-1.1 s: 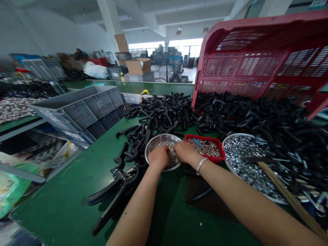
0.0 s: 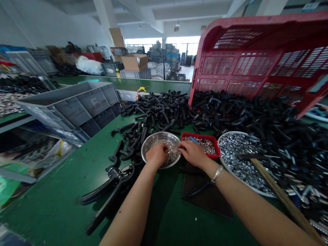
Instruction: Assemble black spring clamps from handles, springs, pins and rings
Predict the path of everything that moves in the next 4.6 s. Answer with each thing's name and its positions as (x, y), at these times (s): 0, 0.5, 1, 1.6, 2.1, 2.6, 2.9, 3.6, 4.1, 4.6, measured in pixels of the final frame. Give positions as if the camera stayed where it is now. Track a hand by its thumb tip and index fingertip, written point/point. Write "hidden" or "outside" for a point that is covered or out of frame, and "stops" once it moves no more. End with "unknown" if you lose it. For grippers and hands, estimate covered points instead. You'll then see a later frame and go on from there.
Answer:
black two-handled spring clamp: (202, 180) (202, 180) (209, 177) stops
left hand: (168, 149)/(168, 149) (176, 150)/(177, 150) (202, 170)/(201, 168) stops
right hand: (179, 148)/(179, 149) (221, 170)/(219, 170) (220, 170)/(217, 170) (222, 171)/(216, 170) (220, 170)/(217, 170) (218, 170)/(216, 170) (224, 175)/(218, 174) (224, 177)/(218, 172) (221, 169)/(219, 170) (220, 170)/(217, 170)

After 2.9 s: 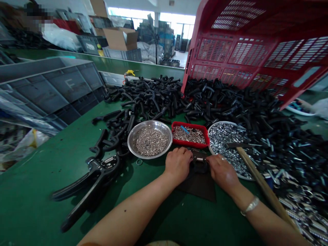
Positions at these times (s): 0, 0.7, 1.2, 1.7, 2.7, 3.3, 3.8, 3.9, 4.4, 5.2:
left hand: (191, 159)/(190, 158) (190, 158)/(189, 157) (190, 158)/(189, 157) (190, 158)/(189, 157) (190, 158)/(189, 156) (191, 157)/(191, 157) (200, 161)/(196, 165) (198, 160)/(196, 164) (163, 139)/(164, 137) (195, 158)/(197, 158)
right hand: (211, 163)/(205, 162) (211, 164)/(206, 160) (209, 157)/(207, 159) (207, 158)/(205, 159) (207, 160)/(205, 160) (211, 158)/(207, 154) (201, 162)/(199, 162) (201, 161)/(198, 162) (197, 162)/(195, 162) (201, 176)/(197, 165)

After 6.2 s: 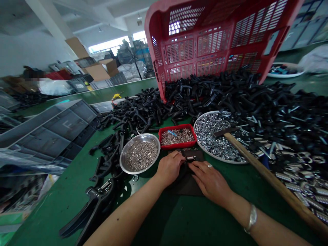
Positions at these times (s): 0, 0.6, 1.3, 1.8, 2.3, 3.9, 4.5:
black two-handled spring clamp: (185, 167) (188, 167) (187, 168) (188, 168) (184, 168) (91, 205) (103, 185)
wooden-handled hammer: (258, 166) (253, 159) (225, 178) (223, 170) (236, 177) (243, 163) (256, 177)
left hand: (182, 161)/(184, 160) (185, 170)/(188, 163) (183, 179)/(186, 163) (182, 178)/(186, 163) (181, 178)/(180, 156) (92, 205)/(82, 193) (195, 160)/(196, 160)
right hand: (195, 175)/(188, 166) (258, 167)/(255, 158) (246, 198)/(231, 174) (250, 197)/(235, 173) (249, 201)/(241, 174) (236, 163)/(237, 145) (194, 118)/(194, 114)

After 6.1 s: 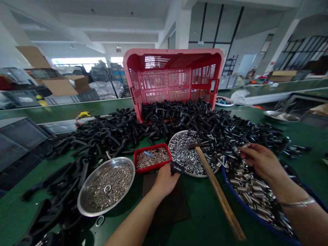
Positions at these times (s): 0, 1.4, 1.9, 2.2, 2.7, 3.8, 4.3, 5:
single black clamp handle: (175, 171) (208, 183) (202, 185) (196, 181) (180, 197) (163, 201) (163, 210) (158, 196)
steel coil spring: (244, 147) (223, 170) (215, 176) (222, 176) (199, 178) (179, 186) (168, 184) (156, 173)
left hand: (179, 171)/(179, 170) (220, 175)/(214, 172) (212, 175)/(207, 179) (204, 175)/(200, 174) (193, 183)/(189, 182) (176, 193)/(176, 193) (174, 196)/(174, 199) (156, 175)/(162, 182)
right hand: (239, 149)/(239, 149) (227, 166)/(225, 168) (223, 175)/(220, 176) (228, 173)/(221, 173) (202, 177)/(200, 173) (178, 186)/(179, 183) (169, 185)/(163, 183) (181, 146)/(182, 147)

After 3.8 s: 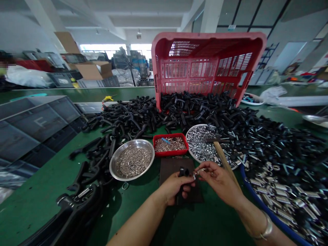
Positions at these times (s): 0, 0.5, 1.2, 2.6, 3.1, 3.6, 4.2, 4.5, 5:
single black clamp handle: (181, 182) (182, 189) (176, 178) (176, 177) (175, 180) (171, 177) (169, 173) (174, 170) (173, 170)
steel coil spring: (198, 172) (190, 168) (175, 158) (176, 160) (176, 162) (174, 156) (172, 153) (170, 154) (169, 156)
adjusting screw with black knob: hidden hidden hidden hidden (185, 164) (176, 167) (175, 164) (181, 164) (180, 162)
left hand: (195, 178)/(193, 178) (193, 180)/(192, 182) (174, 159)/(180, 166) (177, 161)/(180, 165) (176, 161)/(180, 167) (171, 164)/(177, 166) (173, 163)/(176, 166) (178, 162)/(179, 160) (176, 159)/(175, 163)
right hand: (199, 172)/(198, 170) (190, 169)/(184, 166) (199, 138)/(200, 139) unknown

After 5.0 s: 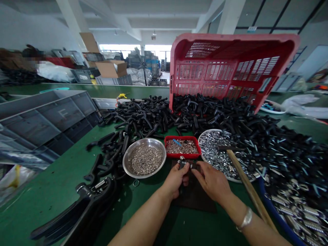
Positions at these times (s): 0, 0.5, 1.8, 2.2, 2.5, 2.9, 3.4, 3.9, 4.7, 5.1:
wooden-handled hammer: (246, 182) (246, 182) (246, 182) (246, 182) (246, 182) (246, 182) (246, 182) (248, 185) (229, 190) (222, 190)
steel coil spring: (182, 159) (183, 159) (199, 176) stops
adjusting screw with black knob: (193, 167) (194, 168) (192, 177) stops
left hand: (191, 164)/(188, 167) (191, 164)/(188, 168) (187, 160)/(180, 153) (181, 146)/(179, 147) (180, 143)/(180, 144) (191, 162)/(195, 156) (193, 165)/(196, 165) (196, 168)/(196, 172) (192, 187)/(187, 169) (192, 188)/(185, 168)
right hand: (194, 168)/(195, 172) (196, 166)/(196, 179) (224, 175)/(226, 173) (239, 183)/(238, 180) (240, 184)/(237, 180) (241, 187)/(238, 181) (242, 188)/(238, 181) (242, 188)/(239, 181) (247, 227)/(237, 198) (252, 224)/(241, 199)

